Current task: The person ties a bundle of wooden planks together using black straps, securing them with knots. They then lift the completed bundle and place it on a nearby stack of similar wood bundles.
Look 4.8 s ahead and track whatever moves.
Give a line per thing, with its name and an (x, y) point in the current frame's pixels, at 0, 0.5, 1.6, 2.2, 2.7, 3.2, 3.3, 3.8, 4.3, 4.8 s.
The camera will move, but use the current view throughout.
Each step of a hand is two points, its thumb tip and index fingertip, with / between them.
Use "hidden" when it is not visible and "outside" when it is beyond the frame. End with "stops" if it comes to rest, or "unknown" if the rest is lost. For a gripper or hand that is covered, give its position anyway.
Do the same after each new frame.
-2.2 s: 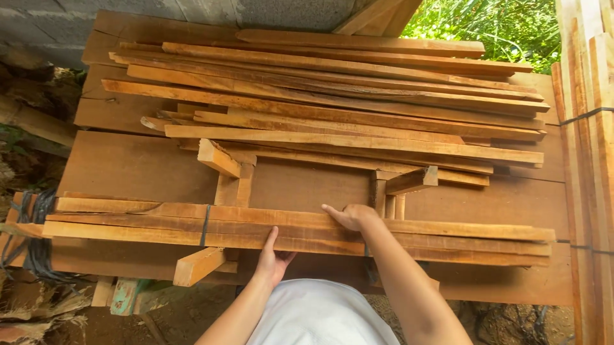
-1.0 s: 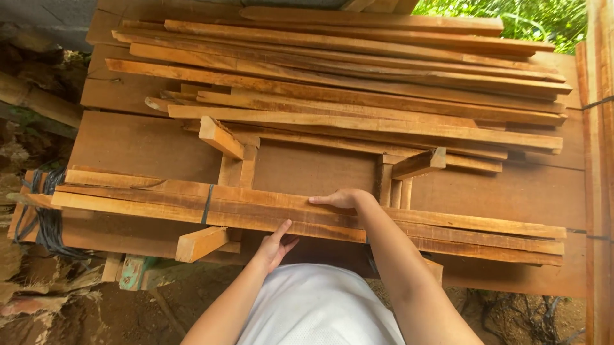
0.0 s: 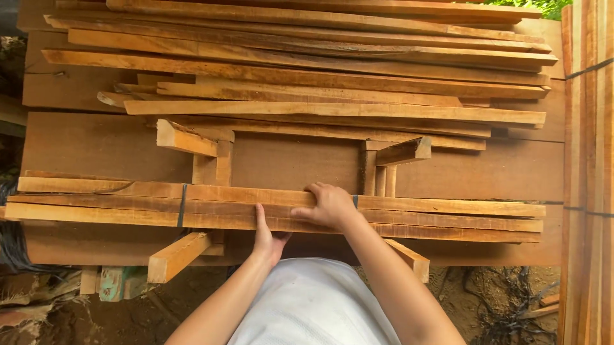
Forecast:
strapped bundle of wooden planks: (278, 209) (281, 209) (264, 211) (270, 212) (272, 212) (270, 211) (270, 212) (265, 217) (272, 211) (282, 231)
left hand: (255, 192)/(270, 208) (248, 201)/(276, 208) (259, 200)/(262, 209) (262, 202)/(271, 213) (242, 204)/(248, 214) (221, 191)/(238, 213) (222, 191)/(237, 211) (219, 213)/(238, 218) (202, 205)/(229, 214) (165, 263)/(214, 230)
right hand: (294, 214)/(310, 192) (297, 210)/(322, 195) (307, 232)/(309, 210) (298, 193)/(320, 200) (311, 187)/(322, 183) (282, 221)/(293, 192) (301, 192)/(309, 174) (338, 220)/(355, 199) (337, 214)/(347, 198) (389, 234)/(400, 197)

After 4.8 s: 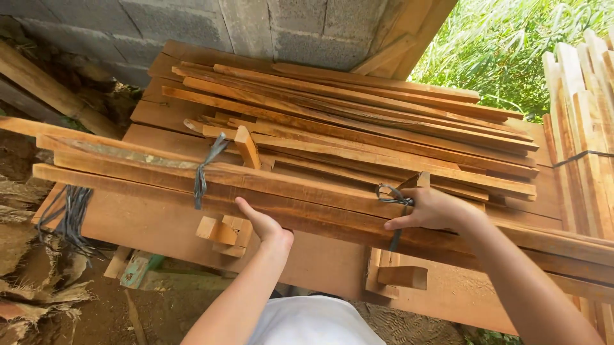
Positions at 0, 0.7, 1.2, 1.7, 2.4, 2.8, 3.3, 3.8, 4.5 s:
strapped bundle of wooden planks: (305, 206) (336, 270) (408, 315) (533, 344) (582, 282) (561, 228) (543, 218) (546, 213) (546, 208)
left hand: (231, 180)/(253, 197) (269, 263)/(298, 243) (382, 306)/(387, 288) (561, 316)/(534, 310) outside/(588, 237) (609, 177)/(564, 188) (567, 193)/(542, 171) (576, 185)/(535, 186) (570, 183)/(538, 183)
right hand: (390, 233)/(402, 213) outside outside outside outside outside/(604, 308) (543, 280)/(595, 280) (571, 292)/outside (568, 285)/(609, 272)

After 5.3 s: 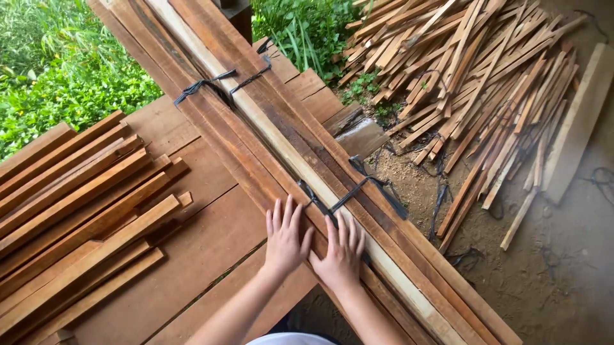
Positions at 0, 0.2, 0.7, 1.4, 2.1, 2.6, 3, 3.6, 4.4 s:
strapped bundle of wooden planks: (253, 161) (255, 147) stops
pale wooden plank: (77, 268) (77, 268) (77, 268) (77, 268) (77, 268) (77, 268) (77, 268) (77, 268) (139, 275)
left hand: (312, 229)/(298, 204) (312, 237)/(294, 208) (308, 231)/(297, 211) outside outside outside outside outside outside
right hand: (310, 249)/(329, 218) (312, 257)/(338, 225) (323, 233)/(345, 202) (242, 257)/(242, 238) (13, 337)/(26, 318) (13, 336)/(29, 317) (10, 338)/(27, 317) (46, 328)/(62, 305) (54, 325)/(44, 308)

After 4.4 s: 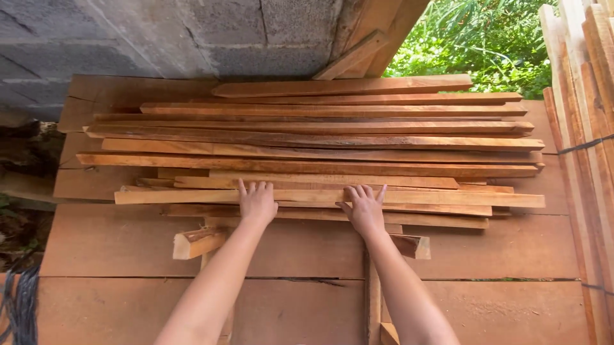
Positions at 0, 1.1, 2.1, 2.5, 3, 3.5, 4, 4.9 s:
pale wooden plank: (328, 196) (277, 249) (287, 272) (283, 309) (284, 314) (284, 313) (282, 314) (279, 318)
left hand: (274, 206)/(267, 186) (259, 268)/(260, 247) (279, 278)/(269, 267) (275, 316)/(266, 299) (274, 319)/(265, 302) (275, 317)/(266, 300) (275, 319)/(271, 305) (278, 321)/(272, 302)
right hand: (341, 206)/(345, 189) (328, 267)/(330, 248) (307, 277)/(313, 267) (305, 317)/(312, 305) (306, 320)/(311, 307) (307, 317)/(313, 305) (312, 322)/(322, 307) (310, 324)/(317, 307)

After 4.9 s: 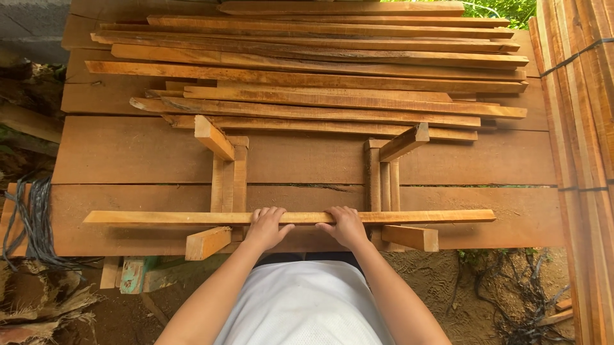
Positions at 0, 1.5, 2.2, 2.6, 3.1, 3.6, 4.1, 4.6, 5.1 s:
pale wooden plank: (293, 218) (306, 218) (306, 218) (306, 218) (306, 218) (306, 218) (304, 217) stops
reddish-brown wooden plank: (357, 102) (357, 102) (358, 113) (337, 93) (327, 158) (318, 165) (318, 185) (315, 202) (314, 203)
left hand: (289, 227)/(284, 213) (310, 163)/(304, 155) (297, 124)/(294, 110) (309, 110)/(303, 81) (305, 163)/(291, 155) (290, 172)/(289, 162) (299, 233)/(306, 223) stops
right hand: (320, 226)/(327, 214) (329, 137)/(343, 127) (347, 131)/(353, 118) (338, 114)/(330, 88) (333, 172)/(340, 161) (314, 175)/(316, 161) (309, 191)/(317, 184) (309, 207)/(315, 200) (309, 206)/(317, 202)

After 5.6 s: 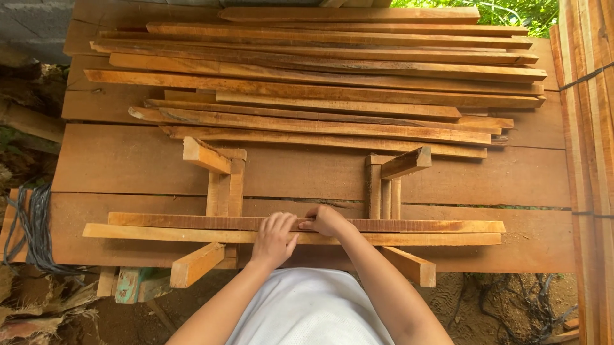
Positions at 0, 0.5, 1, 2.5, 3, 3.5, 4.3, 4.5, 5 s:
reddish-brown wooden plank: (307, 224) (306, 201) (309, 203) (304, 221) stops
wooden plank with tapered end: (328, 127) (328, 127) (328, 127) (328, 127) (322, 136) (320, 134) (307, 176) (307, 180) (311, 182)
left hand: (296, 237)/(295, 219) (295, 239)/(295, 227) (295, 251)/(299, 243) (301, 197)/(294, 196) (290, 151)/(290, 129) (282, 141)/(277, 119) (290, 188)/(288, 168) (283, 189)/(285, 174) (305, 228)/(307, 215)
right hand: (300, 227)/(308, 222) (309, 212)/(312, 202) (309, 209)/(313, 196) (329, 164)/(336, 158) (337, 152)/(348, 133) (345, 144)/(348, 129) (339, 189)/(344, 171) (328, 191)/(329, 178) (313, 185)/(317, 179)

